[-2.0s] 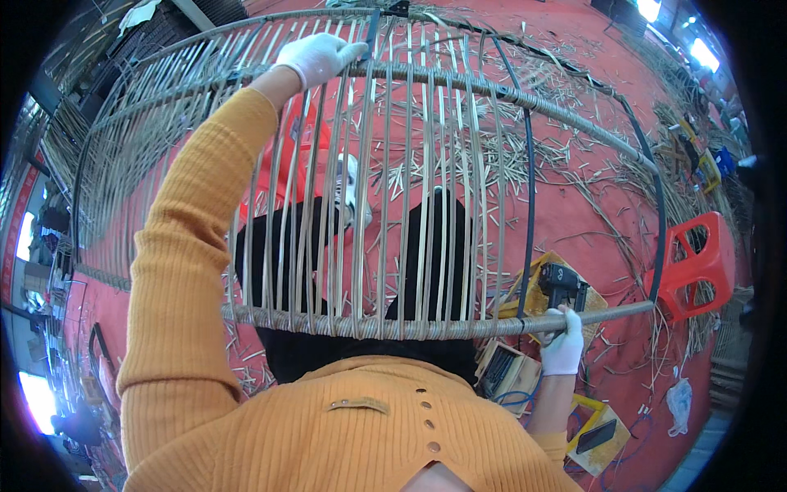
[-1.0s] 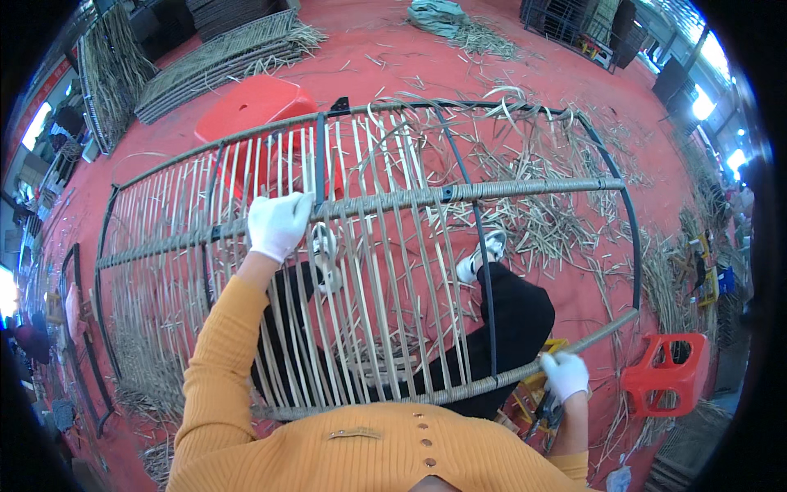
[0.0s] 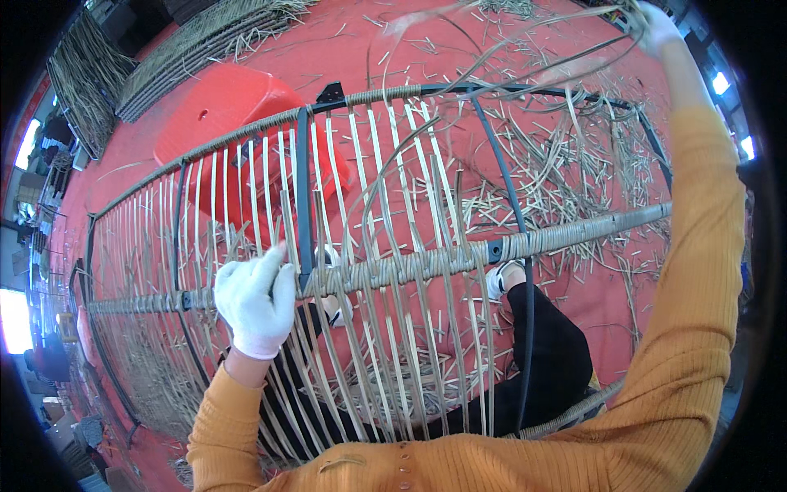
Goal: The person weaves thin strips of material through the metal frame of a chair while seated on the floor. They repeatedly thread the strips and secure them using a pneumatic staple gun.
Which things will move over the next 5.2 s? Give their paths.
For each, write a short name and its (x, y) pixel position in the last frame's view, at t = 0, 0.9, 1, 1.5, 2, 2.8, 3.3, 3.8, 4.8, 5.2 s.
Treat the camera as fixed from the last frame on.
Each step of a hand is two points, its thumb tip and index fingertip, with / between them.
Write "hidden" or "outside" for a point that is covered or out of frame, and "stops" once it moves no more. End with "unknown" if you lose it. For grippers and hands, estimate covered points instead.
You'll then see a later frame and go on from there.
metal chair frame with woven strips: (363, 276) (368, 266) (369, 269) (384, 280) (380, 279) (383, 275) (372, 271) (382, 268) (377, 277) (387, 272)
bunch of loose long strips: (553, 43) (538, 70) (547, 92) stops
thin weaving strip: hidden hidden hidden (415, 90) (418, 106) (417, 112) (417, 123) (438, 119) (425, 107) (429, 133)
left hand: (285, 268)/(284, 251) (357, 156)/(357, 151) (388, 112)/(396, 99) (415, 79)/(409, 85) (422, 93)/(416, 80) (410, 80)/(411, 73) (404, 84)/(408, 80) (425, 91)/(414, 81) (414, 75)/(409, 81) (425, 90)/(418, 83)
right hand: (632, 25)/(636, 27) (586, 39)/(573, 22) (652, 112)/(664, 90) (461, 197)/(457, 189) (422, 102)/(415, 96) (430, 98)/(419, 98) (427, 186)/(428, 179) (448, 182)/(447, 176) (432, 148)/(432, 141) (465, 262)/(466, 259)

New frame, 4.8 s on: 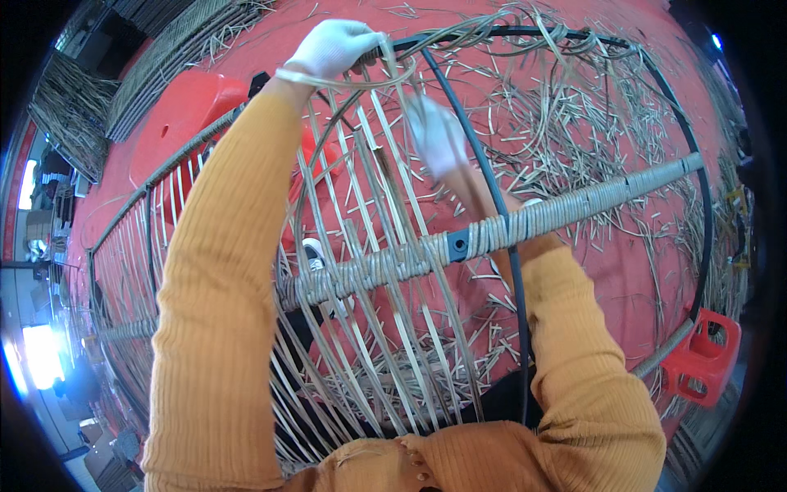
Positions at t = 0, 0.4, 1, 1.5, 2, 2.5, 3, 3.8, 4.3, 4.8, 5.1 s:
metal chair frame with woven strips: (363, 273) (372, 267) (334, 260) (334, 260) (334, 260) (334, 260) (349, 356) (401, 459) (401, 459) (401, 459) (349, 390)
thin weaving strip: (393, 76) (403, 105) (422, 222) (479, 349) (484, 411) (467, 419) (470, 436) (480, 429) (486, 447) (476, 401) (461, 403)
left hand: (372, 42)/(369, 50) (384, 57)/(378, 50) (347, 145)/(346, 132) (473, 355)/(468, 349) (472, 400)/(472, 394) (470, 398)/(470, 391) (460, 457)/(467, 449) (484, 432)/(478, 426) (475, 413)/(471, 403) (476, 297)/(491, 282) (411, 215)/(418, 199)
right hand: (410, 120)/(410, 112) (467, 242)/(468, 238) (453, 276)/(447, 282) (502, 370)/(498, 360) (484, 427)/(487, 401) (479, 436)/(473, 443) (486, 432)/(483, 430) (483, 435)/(484, 431) (527, 488)/(527, 475) (482, 441)/(474, 444) (488, 466)/(478, 472)

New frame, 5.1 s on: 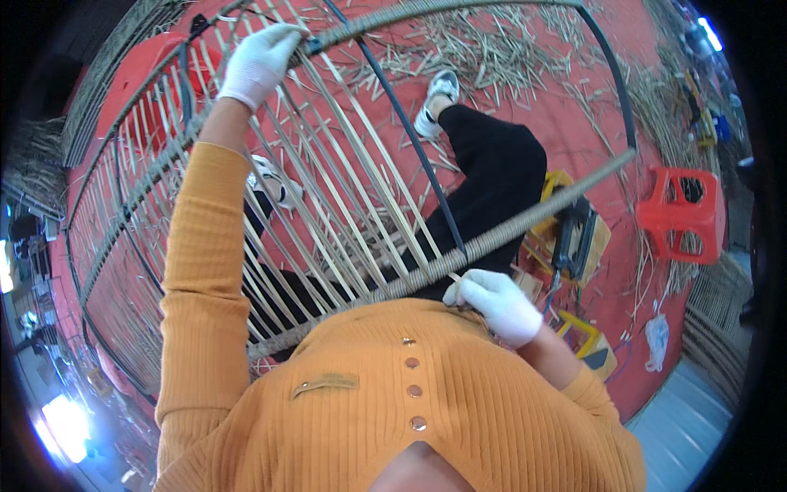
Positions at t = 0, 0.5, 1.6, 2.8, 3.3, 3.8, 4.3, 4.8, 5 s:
metal chair frame with woven strips: (258, 135) (250, 113) (250, 107) (301, 97) (247, 108) (228, 120) (228, 115) (230, 119) (233, 123)
pneumatic staple gun: (573, 234) hidden hidden (582, 212) (618, 219) outside outside (593, 64) (644, 216)
thin weaving strip: (381, 172) (369, 132) (380, 132) (344, 136) (371, 121) (393, 119) (398, 119) (377, 113) (372, 109)
left hand: (297, 38)/(303, 34) (314, 52)/(314, 52) (339, 38)/(330, 51) (309, 46)/(303, 53) (316, 25)/(315, 29) (322, 25)/(318, 30) (325, 28)/(322, 35) (307, 22)/(306, 32) (310, 25)/(307, 35)
right hand: (456, 272)/(450, 290) (311, 2)/(316, 13) (334, 6)/(331, 23) (588, 230)/(603, 228) (616, 221)/(615, 220) (397, 7)/(414, 14) outside/(374, 1) (617, 109)/(611, 108) (641, 211)/(642, 215)

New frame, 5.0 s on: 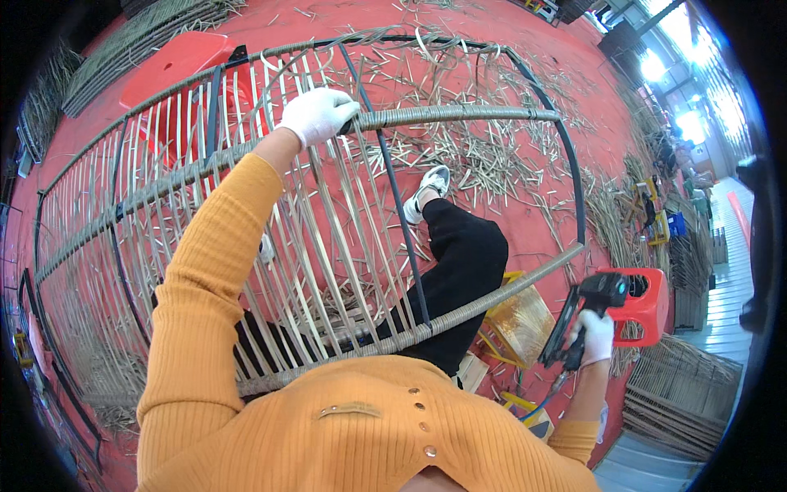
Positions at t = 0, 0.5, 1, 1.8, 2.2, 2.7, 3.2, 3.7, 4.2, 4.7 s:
metal chair frame with woven strips: (283, 178) (295, 188) (294, 189) (300, 189) (283, 191) (284, 189) (282, 241) (280, 222) (284, 234) (279, 216)
pneumatic staple gun: (587, 314) (469, 123) (381, 99) (578, 327) (527, 305) (519, 325) stops
thin weaving strip: (375, 197) (384, 209) (401, 213) (369, 234) (365, 203) stops
thin weaving strip: hidden hidden hidden hidden hidden (316, 63) (303, 46) (318, 76) (311, 57) (325, 105)
left hand: (358, 108)/(349, 114) (363, 113)/(354, 113) (370, 111)/(363, 115) (350, 114)/(343, 122) (344, 139)/(339, 136) (318, 56)/(319, 49) (315, 49)/(303, 55) (315, 54)/(314, 45) (321, 47)/(321, 48) (322, 50)/(322, 46)
right hand: (585, 310)/(586, 313) (483, 149)/(483, 152) (425, 118)/(435, 126) (575, 327)/(576, 327) (524, 311)/(536, 302) (402, 177)/(399, 179) (318, 54)/(313, 53) (321, 59)/(316, 65) (326, 56)/(325, 49) (384, 269)/(385, 270)

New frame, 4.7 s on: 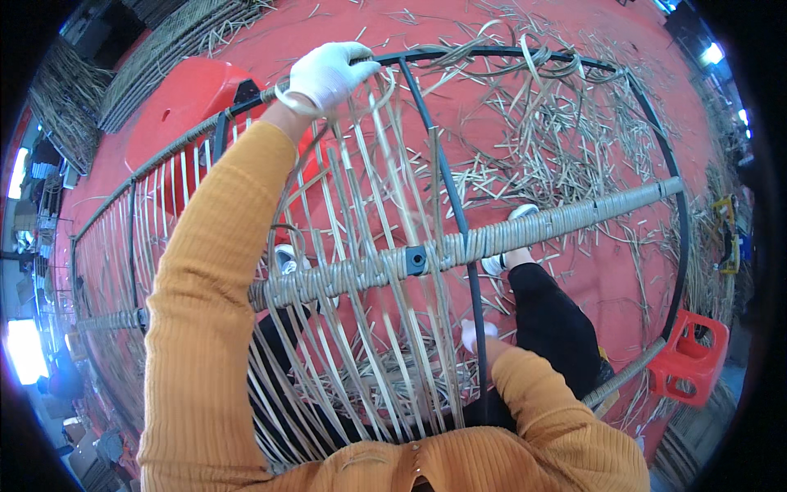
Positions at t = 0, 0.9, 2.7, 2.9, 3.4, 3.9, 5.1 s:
metal chair frame with woven strips: (338, 279) (343, 292) (336, 276) (330, 260) (319, 249) (319, 249) (330, 246)
thin weaving strip: (387, 135) (380, 72) (375, 97) (396, 118) (470, 376) (471, 409) (451, 334)
left hand: (371, 66)/(371, 58) (379, 69)/(369, 63) (377, 64)/(370, 57) (365, 79)/(372, 50) (480, 387)/(475, 374) (472, 396)/(470, 388) (430, 221)/(422, 209)
right hand: (458, 320)/(459, 318) (383, 70)/(377, 66) (385, 92)/(382, 88) (399, 143)/(394, 146) (472, 392)/(464, 378) (472, 424)/(467, 419) (455, 188)/(452, 199)

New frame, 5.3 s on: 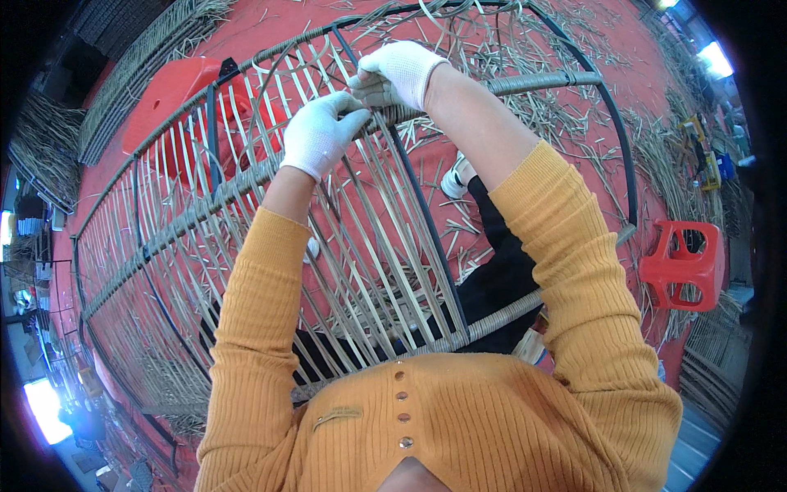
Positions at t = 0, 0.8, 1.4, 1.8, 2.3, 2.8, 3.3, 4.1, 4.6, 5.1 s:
metal chair frame with woven strips: (301, 184) (322, 188) (300, 187) (300, 188) (315, 190) (313, 189) (317, 190) (323, 178) (309, 189) (316, 223)
pneumatic staple gun: (582, 295) (582, 295) (582, 295) (582, 274) (617, 307) (431, 95) (407, 80) (627, 295) (577, 300) hidden
thin weaving strip: (406, 203) (420, 217) (379, 221) (390, 222) (433, 210) (456, 203) (467, 208) (400, 220) (418, 230) (418, 230)
left hand: (364, 115)/(360, 110) (390, 107)/(378, 131) (362, 108)/(352, 118) (368, 119)/(356, 129) (378, 95)/(371, 96) (385, 93)/(377, 95) (387, 94)/(378, 99) (364, 99)/(354, 95) (308, 97)/(309, 91) (317, 15)/(316, 31)
right hand: (354, 71)/(354, 77) (386, 140)/(395, 110) (506, 124)/(505, 100) (572, 280)/(594, 278) (619, 297)/(622, 304) (460, 110)/(475, 120) (441, 98)/(430, 102) (618, 298)/(620, 293) (610, 229)/(613, 218) (350, 59)/(343, 55)

